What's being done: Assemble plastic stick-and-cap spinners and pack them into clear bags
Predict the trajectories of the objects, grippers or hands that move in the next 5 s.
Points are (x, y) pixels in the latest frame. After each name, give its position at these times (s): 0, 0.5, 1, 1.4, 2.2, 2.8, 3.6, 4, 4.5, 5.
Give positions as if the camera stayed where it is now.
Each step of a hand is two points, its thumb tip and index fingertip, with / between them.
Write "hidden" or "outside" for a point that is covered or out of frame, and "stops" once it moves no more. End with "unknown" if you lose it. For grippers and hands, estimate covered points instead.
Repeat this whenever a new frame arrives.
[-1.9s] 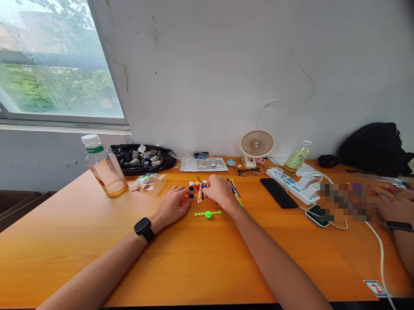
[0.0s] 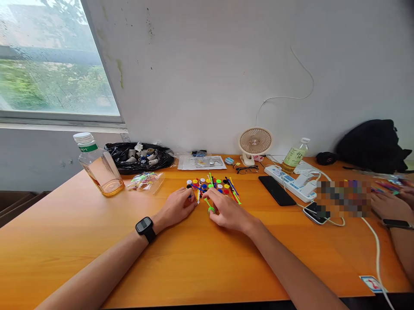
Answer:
green stick-and-cap spinner: (211, 209) (222, 208) (249, 201) (256, 208) stops
blue plastic cap: (194, 203) (200, 209) (206, 216) stops
blue plastic stick: (214, 178) (227, 179) (240, 179) (246, 176) (208, 205) (208, 211) (208, 214) stops
left hand: (196, 202)/(192, 202) (198, 200)/(193, 203) (208, 220)/(212, 214) (208, 221)/(211, 214) (207, 207)/(208, 206) (209, 213)/(210, 212) (205, 217)/(211, 219) (203, 224)/(208, 222) (195, 208)/(202, 203) (191, 201)/(197, 199)
right hand: (213, 211)/(202, 202) (227, 209)/(216, 201) (252, 202)/(245, 191) (251, 188)/(249, 187) (215, 204)/(210, 204) (212, 212)/(213, 213) (212, 215)/(214, 217) (212, 215)/(212, 217) (215, 206)/(216, 199) (226, 197)/(218, 203)

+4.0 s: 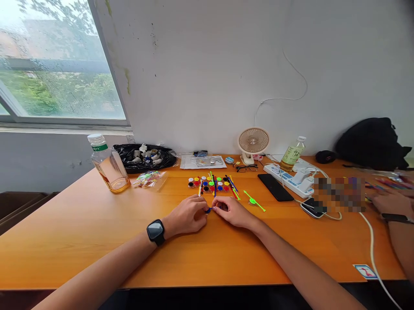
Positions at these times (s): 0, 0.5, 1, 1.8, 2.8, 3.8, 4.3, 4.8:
white plastic stick: (201, 188) (201, 188) (201, 188) (201, 188) (199, 186) (195, 175) (182, 177) (182, 177)
left hand: (204, 217)/(209, 215) (196, 202)/(203, 197) (192, 195)/(199, 193) (191, 196)/(200, 193) (196, 195)/(194, 197) (187, 184)/(188, 185) (173, 179)/(178, 178) (174, 180)/(180, 179)
right hand: (212, 208)/(213, 210) (216, 200)/(216, 194) (224, 190)/(218, 196) (225, 186)/(223, 194) stops

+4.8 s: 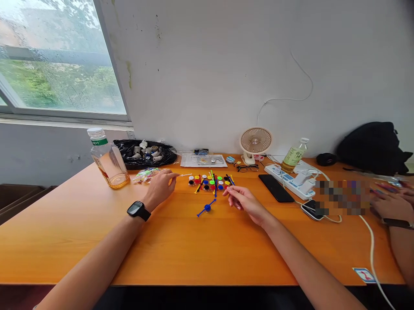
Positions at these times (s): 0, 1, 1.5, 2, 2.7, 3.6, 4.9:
blue plastic cap: (207, 208) (207, 208) (207, 208) (232, 207) (252, 206) stops
blue plastic stick: (207, 208) (207, 208) (207, 208) (229, 205) (259, 207) stops
white plastic stick: (183, 175) (184, 176) (175, 184) (202, 206) (206, 203) (210, 201) (210, 205)
white plastic cap: (191, 177) (191, 177) (181, 191) (209, 215) (213, 210) (209, 210) (209, 210)
left hand: (175, 178)/(181, 177) (175, 179)/(181, 178) (166, 177)/(172, 181) (192, 197)/(200, 202) (195, 194)/(202, 199) (204, 197)/(205, 198) (206, 207)/(208, 206)
right hand: (226, 187)/(224, 196) (226, 188)/(223, 198) (220, 198)/(218, 200) (227, 210)/(227, 215) (218, 212)/(218, 210) (215, 202)/(216, 202) (217, 202)/(218, 202)

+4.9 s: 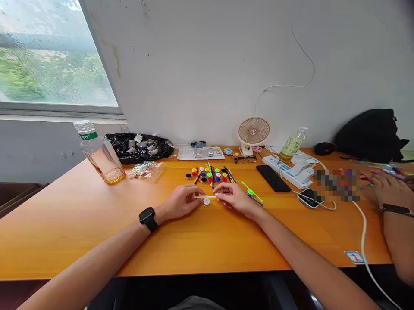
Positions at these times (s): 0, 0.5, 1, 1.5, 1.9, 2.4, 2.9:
left hand: (203, 199)/(205, 198) (202, 202)/(210, 200) (205, 211)/(208, 205) (207, 209)/(210, 199) (199, 197)/(206, 193) (203, 202)/(211, 203) (202, 193)/(208, 188)
right hand: (214, 194)/(215, 194) (213, 199)/(214, 197) (213, 198)/(213, 198) (217, 189)/(217, 186) (218, 186)/(221, 194) (213, 199)/(210, 201) (217, 186)/(216, 192)

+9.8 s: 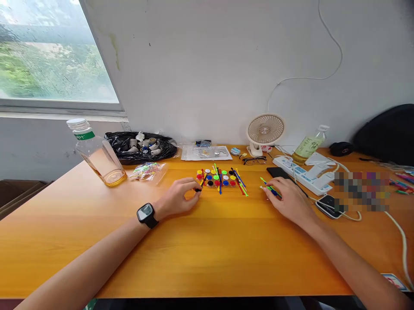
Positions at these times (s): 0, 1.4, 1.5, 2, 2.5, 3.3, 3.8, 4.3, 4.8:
black plastic cap: (197, 189) (210, 205) stops
black plastic stick: (203, 181) (203, 181) (203, 181) (204, 182) (205, 186) (209, 191) (209, 203) (212, 204) (217, 203)
left hand: (200, 193)/(204, 192) (202, 193)/(203, 195) (201, 193)/(202, 195) (200, 194)/(200, 196) (198, 196)/(198, 198) (197, 197)/(197, 197) (205, 207)/(205, 203) (211, 210)/(214, 209) (211, 215)/(215, 209)
right hand: (265, 188)/(266, 188) (213, 208)/(210, 205) (213, 210)/(209, 207) (212, 210)/(208, 208) (213, 211)/(208, 208) (221, 188)/(218, 179) (212, 202)/(213, 200) (211, 203)/(214, 202) (222, 196)/(221, 188)

